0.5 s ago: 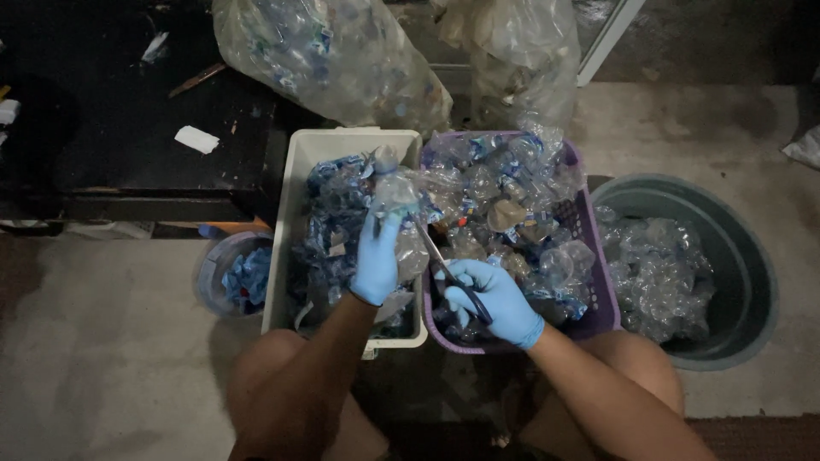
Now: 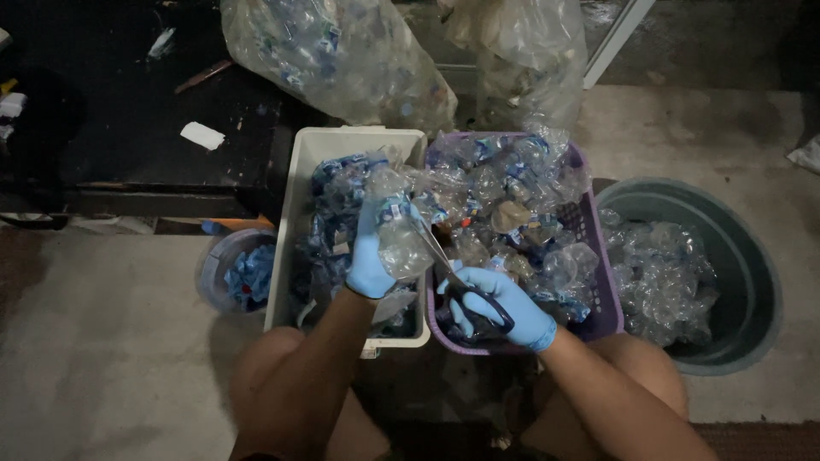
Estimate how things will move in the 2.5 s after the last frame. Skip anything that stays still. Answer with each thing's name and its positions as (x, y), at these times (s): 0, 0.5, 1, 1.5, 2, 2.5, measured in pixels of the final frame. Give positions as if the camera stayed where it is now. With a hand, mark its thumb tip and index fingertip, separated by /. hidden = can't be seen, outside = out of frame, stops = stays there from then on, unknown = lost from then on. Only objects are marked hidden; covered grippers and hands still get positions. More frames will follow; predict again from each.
clear plastic bottle with blue label: (398, 228) (406, 225) (407, 233) (411, 245) stops
left hand: (377, 202)/(409, 198) (380, 200)/(424, 206) (383, 205)/(416, 202) (400, 231)/(415, 207) (408, 233)/(422, 214) (419, 245)/(431, 226)
right hand: (460, 298)/(444, 295) (451, 300)/(436, 292) (460, 307)/(448, 293) (477, 300)/(462, 306) (463, 312)/(462, 311) (462, 313)/(460, 307)

